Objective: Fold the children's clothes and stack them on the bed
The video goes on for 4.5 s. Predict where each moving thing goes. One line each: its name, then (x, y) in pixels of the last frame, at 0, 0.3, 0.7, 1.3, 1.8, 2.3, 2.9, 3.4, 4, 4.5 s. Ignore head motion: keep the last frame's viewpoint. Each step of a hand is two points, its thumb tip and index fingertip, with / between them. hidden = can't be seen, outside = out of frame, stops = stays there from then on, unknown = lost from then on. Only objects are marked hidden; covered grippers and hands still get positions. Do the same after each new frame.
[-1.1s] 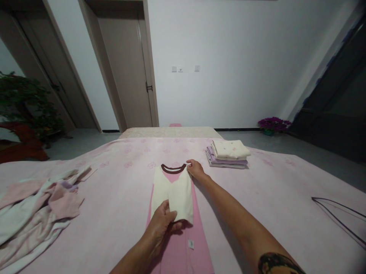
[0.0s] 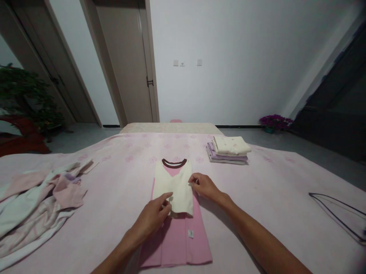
left hand: (171, 206)/(173, 194) (169, 211)/(174, 207) (168, 207)/(172, 208) (169, 195)/(171, 196) (174, 179)/(175, 179) (169, 180)/(168, 183) stops
right hand: (193, 184)/(189, 184) (197, 206)/(189, 204) (200, 205)/(192, 205) (195, 205)/(188, 206) (192, 203)/(183, 202) (192, 201)/(184, 200) (188, 162)/(188, 158) (191, 161)/(189, 156) (177, 180)/(179, 168) (172, 203)/(171, 185)

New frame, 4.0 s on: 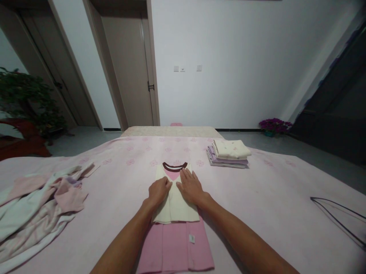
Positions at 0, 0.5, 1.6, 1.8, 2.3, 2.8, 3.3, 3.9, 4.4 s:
left hand: (170, 183)/(168, 186) (170, 183)/(168, 186) (149, 223)/(156, 222) (154, 220)/(154, 225) (156, 223)/(155, 230) (171, 225)/(172, 223) (174, 220)/(174, 221) stops
right hand: (178, 184)/(180, 172) (173, 207)/(172, 189) (177, 220)/(171, 215) (179, 217)/(172, 210) (178, 222)/(171, 210) (194, 223)/(179, 211) (198, 218)/(185, 208) (199, 220)/(187, 211) (201, 219)/(194, 220)

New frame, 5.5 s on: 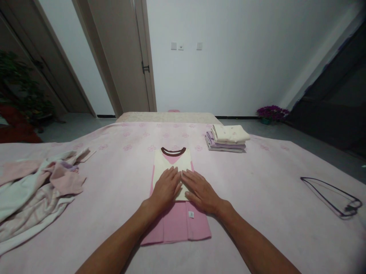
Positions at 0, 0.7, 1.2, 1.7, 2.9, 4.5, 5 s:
pink and cream child's shirt: (174, 190) (176, 190) (176, 190) (176, 190) (175, 190) (174, 168) (174, 169)
left hand: (179, 184)/(181, 176) (181, 189)/(181, 173) (182, 189)/(181, 173) (180, 189)/(181, 173) (147, 207)/(154, 205) (161, 166)/(156, 172) (159, 166)/(155, 173)
right hand: (187, 192)/(182, 179) (178, 166)/(181, 156) (184, 155)/(189, 148) (182, 168)/(185, 158) (200, 205)/(192, 203) unknown

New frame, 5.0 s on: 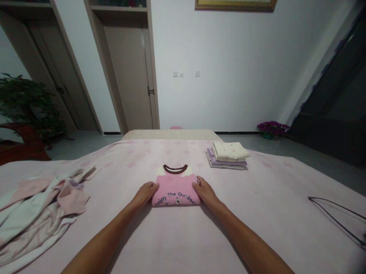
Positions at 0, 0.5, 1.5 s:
left hand: (161, 184)/(156, 191) (157, 185)/(154, 188) (154, 201)/(161, 190)

